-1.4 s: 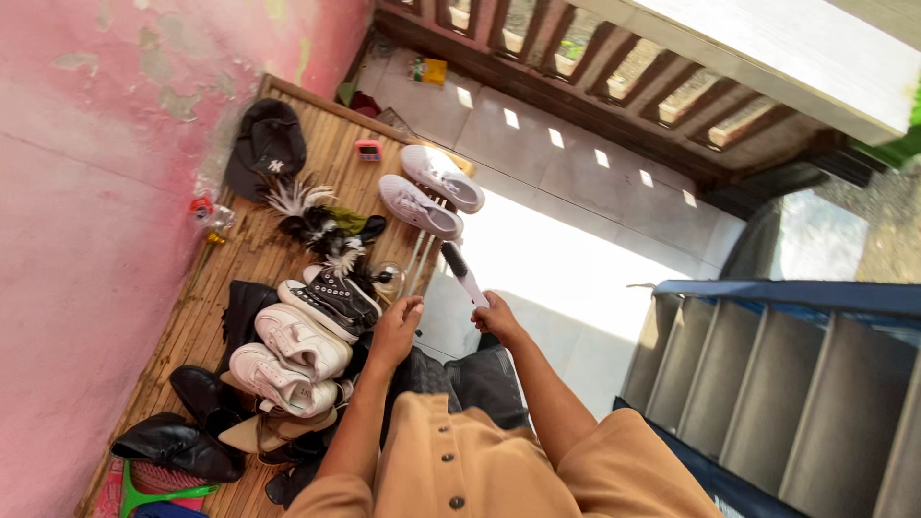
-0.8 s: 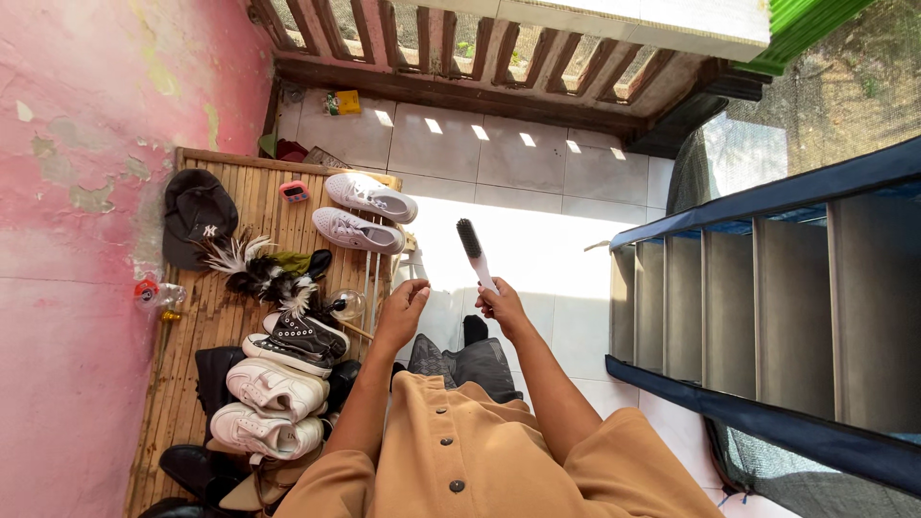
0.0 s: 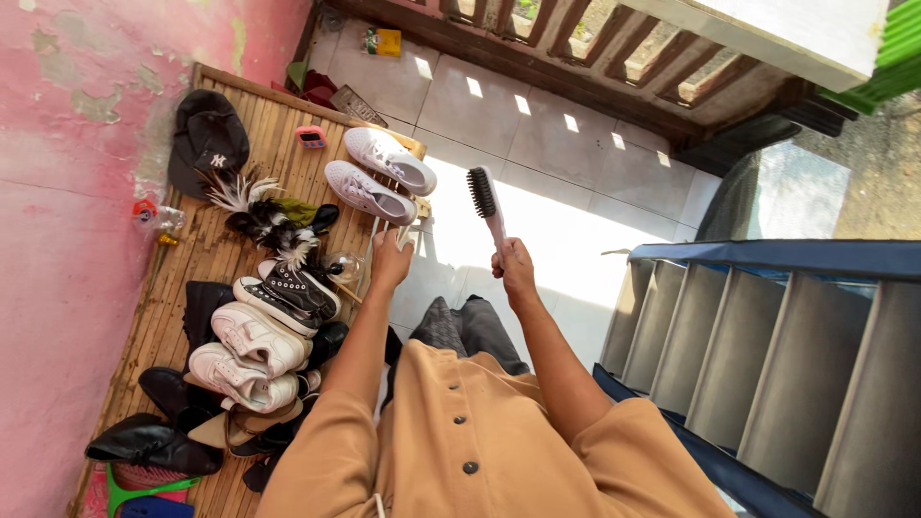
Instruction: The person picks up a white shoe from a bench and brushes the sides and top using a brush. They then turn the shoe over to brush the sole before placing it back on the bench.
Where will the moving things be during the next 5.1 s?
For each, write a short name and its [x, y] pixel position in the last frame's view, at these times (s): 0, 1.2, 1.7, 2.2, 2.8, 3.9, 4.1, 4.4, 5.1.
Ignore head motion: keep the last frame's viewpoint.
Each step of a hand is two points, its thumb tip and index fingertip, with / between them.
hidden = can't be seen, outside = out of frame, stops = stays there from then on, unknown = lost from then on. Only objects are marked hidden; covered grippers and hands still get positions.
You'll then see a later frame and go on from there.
white canvas sneaker: [370, 193] [450, 202] [676, 314] [773, 502] outside outside outside outside outside
white shoe brush with black bristles: [486, 204] [554, 187] [768, 353] outside outside outside outside outside outside
left hand: [413, 240]/[397, 227] [447, 204]/[436, 208] [651, 296]/[628, 310] [767, 438]/[747, 434] [748, 501]/[729, 499] outside outside outside outside
right hand: [506, 239]/[498, 248] [575, 224]/[553, 227] [736, 399]/[720, 381] outside outside outside outside outside outside

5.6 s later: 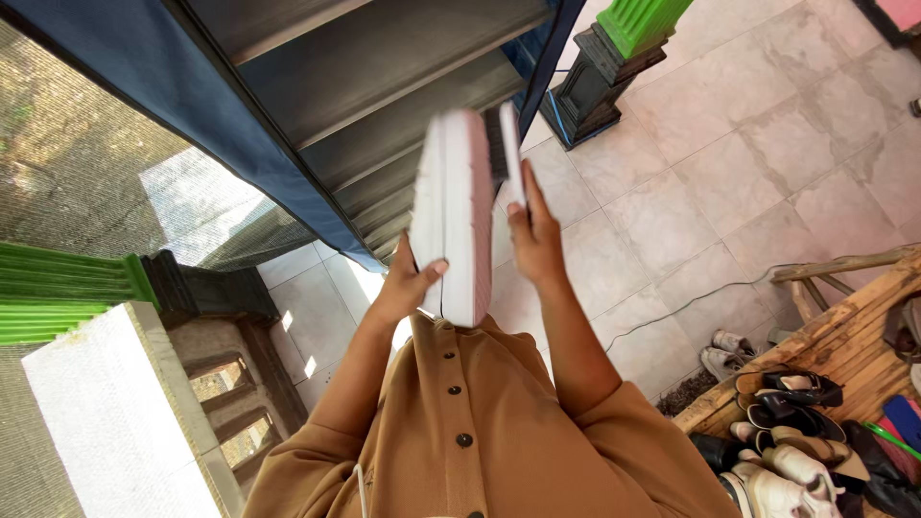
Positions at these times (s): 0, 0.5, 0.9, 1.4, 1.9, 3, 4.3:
white canvas sneaker: [453, 216] [425, 195] [375, 134] [325, 85] [305, 95] [350, 121] [376, 111]
white shoe brush with black bristles: [508, 152] [563, 97] [604, 8] outside outside outside [397, 39]
blue fabric shoe rack with grey shelves: [374, 94] [374, 94] outside outside outside outside outside
left hand: [442, 261]/[422, 219] [429, 246]/[408, 219] [422, 175]/[383, 160] [362, 128]/[321, 117] [344, 135]/[314, 120] [367, 159]/[356, 146] [375, 161]/[334, 109]
right hand: [508, 207]/[524, 166] [532, 131]/[542, 146] [569, 31]/[577, 28] [604, 6]/[616, 4] outside [605, 4]/[611, 9] [401, 90]/[418, 51]

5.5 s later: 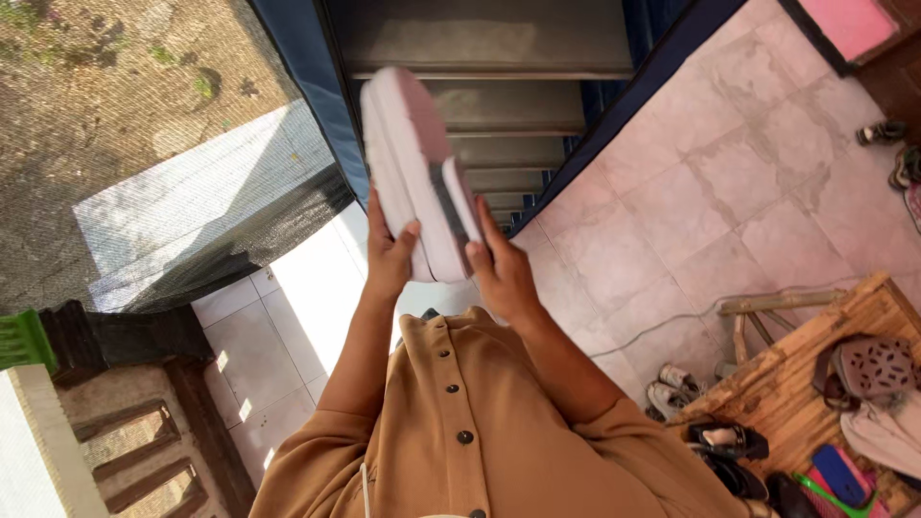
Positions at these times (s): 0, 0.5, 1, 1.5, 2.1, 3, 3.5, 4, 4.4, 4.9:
white canvas sneaker: [412, 174] [392, 177] [418, 204] [420, 214] [413, 242] [406, 220] [439, 250] [471, 236] [429, 215] [408, 198]
white shoe brush with black bristles: [456, 204] [453, 220] [458, 196] [463, 221] [443, 220] [441, 206] [483, 185] [522, 209] [485, 242] [479, 238]
left hand: [423, 231]/[387, 181] [406, 230]/[362, 192] [432, 254]/[391, 207] [430, 256]/[385, 226] [426, 279]/[376, 262] [420, 266]/[371, 223] [435, 285]/[404, 228] [464, 279]/[434, 221] [438, 270]/[397, 215] [417, 253]/[370, 207]
right hand: [477, 239]/[489, 197] [471, 251]/[482, 207] [474, 237]/[487, 191] [477, 255]/[482, 214] [462, 248]/[457, 212] [460, 241]/[471, 195] [480, 226]/[502, 182] [515, 251]/[536, 210] [496, 276]/[509, 234] [494, 270]/[503, 225]

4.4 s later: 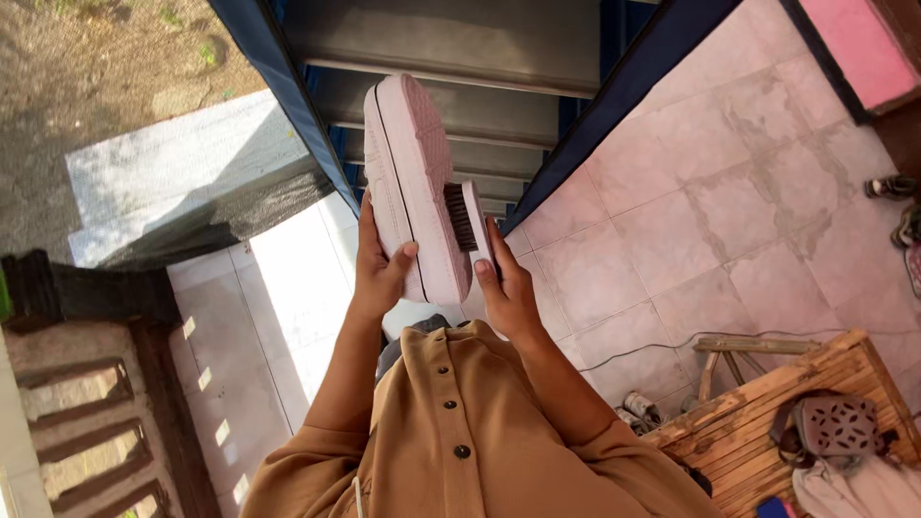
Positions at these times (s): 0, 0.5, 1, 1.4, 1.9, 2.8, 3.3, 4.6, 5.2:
white canvas sneaker: [413, 190] [392, 172] [423, 176] [431, 184] [437, 183] [469, 196] [466, 186] [418, 174] [430, 176]
white shoe brush with black bristles: [469, 222] [463, 217] [477, 211] [487, 215] [492, 208] [521, 153] [512, 187] [476, 210] [483, 195]
left hand: [419, 247]/[380, 189] [398, 230]/[352, 179] [432, 225]/[378, 178] [431, 234]/[378, 187] [440, 238]/[388, 186] [467, 248]/[426, 187] [465, 233]/[421, 177] [430, 229]/[382, 175] [444, 231]/[393, 175]
right hand: [478, 258]/[495, 215] [477, 252]/[490, 206] [492, 250]/[506, 210] [495, 258]/[504, 213] [504, 245]/[515, 207] [522, 200]/[537, 158] [515, 231]/[529, 188] [494, 244]/[505, 199] [501, 237]/[513, 190]

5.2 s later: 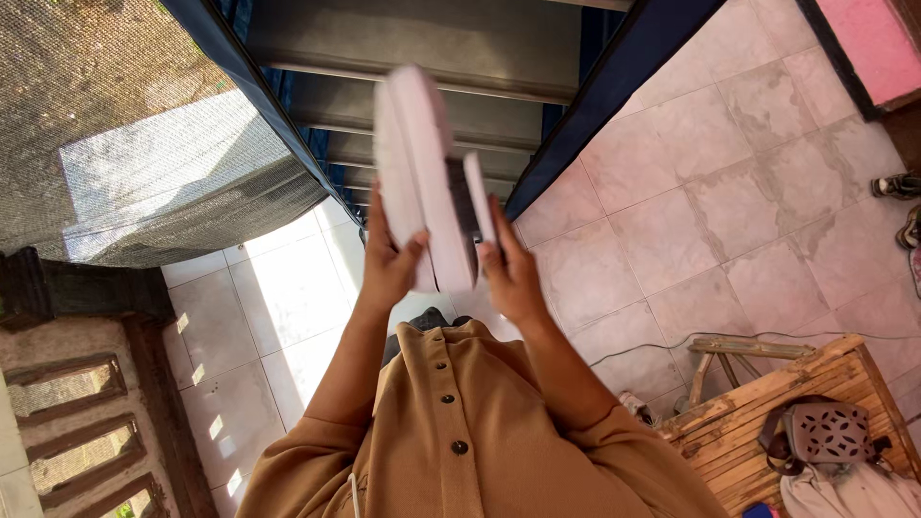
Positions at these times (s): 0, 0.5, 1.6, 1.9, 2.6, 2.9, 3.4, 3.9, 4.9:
white canvas sneaker: [420, 180] [447, 202] [446, 188] [469, 211] [475, 227] [460, 200] [353, 142] [394, 147] [483, 212]
white shoe brush with black bristles: [472, 200] [502, 172] [502, 174] [534, 155] [551, 167] [520, 171] [463, 234] [471, 216] [554, 165]
left hand: [432, 235]/[384, 177] [449, 251]/[408, 190] [452, 240]/[407, 179] [460, 258]/[427, 190] [457, 272]/[438, 198] [457, 254]/[427, 184] [372, 187]/[314, 152] [411, 207]/[357, 158] [469, 261]/[446, 191]
right hand: [488, 243]/[503, 197] [511, 216]/[524, 172] [512, 220]/[526, 173] [525, 209]/[538, 161] [541, 210]/[558, 168] [522, 221]/[543, 177] [475, 274]/[487, 231] [483, 256]/[496, 211] [545, 211]/[569, 169]

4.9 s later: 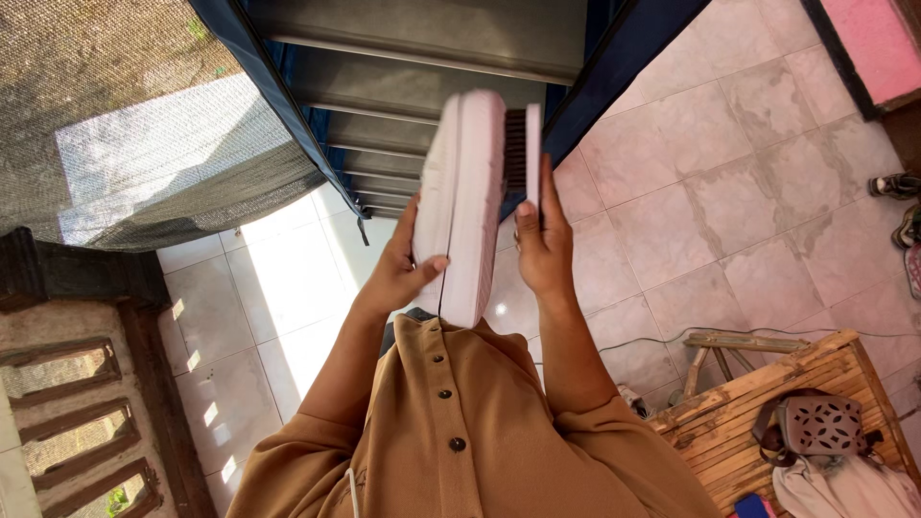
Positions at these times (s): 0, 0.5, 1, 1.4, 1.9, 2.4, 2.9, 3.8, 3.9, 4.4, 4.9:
white canvas sneaker: [459, 207] [384, 164] [433, 204] [427, 191] [388, 157] [438, 198] [368, 152] [420, 189] [427, 193] [444, 215] [307, 153]
white shoe brush with black bristles: [525, 154] [446, 211] [484, 167] [488, 168] [446, 209] [500, 164] [447, 221] [466, 177] [475, 162] [499, 150] [425, 228]
left hand: [448, 258]/[420, 189] [396, 215]/[348, 161] [437, 256]/[393, 196] [426, 252]/[383, 181] [401, 215]/[345, 159] [442, 259]/[402, 190] [372, 202]/[317, 161] [418, 230]/[373, 177] [429, 239]/[388, 181] [441, 252]/[399, 190] [330, 201]/[270, 165]
right hand: [520, 201]/[541, 157] [466, 253]/[481, 203] [481, 213]/[500, 168] [495, 212]/[513, 169] [460, 255]/[473, 204] [507, 205]/[524, 164] [464, 263]/[474, 219] [469, 215]/[484, 169] [479, 205]/[493, 159] [494, 196]/[509, 149] [443, 263]/[449, 219]

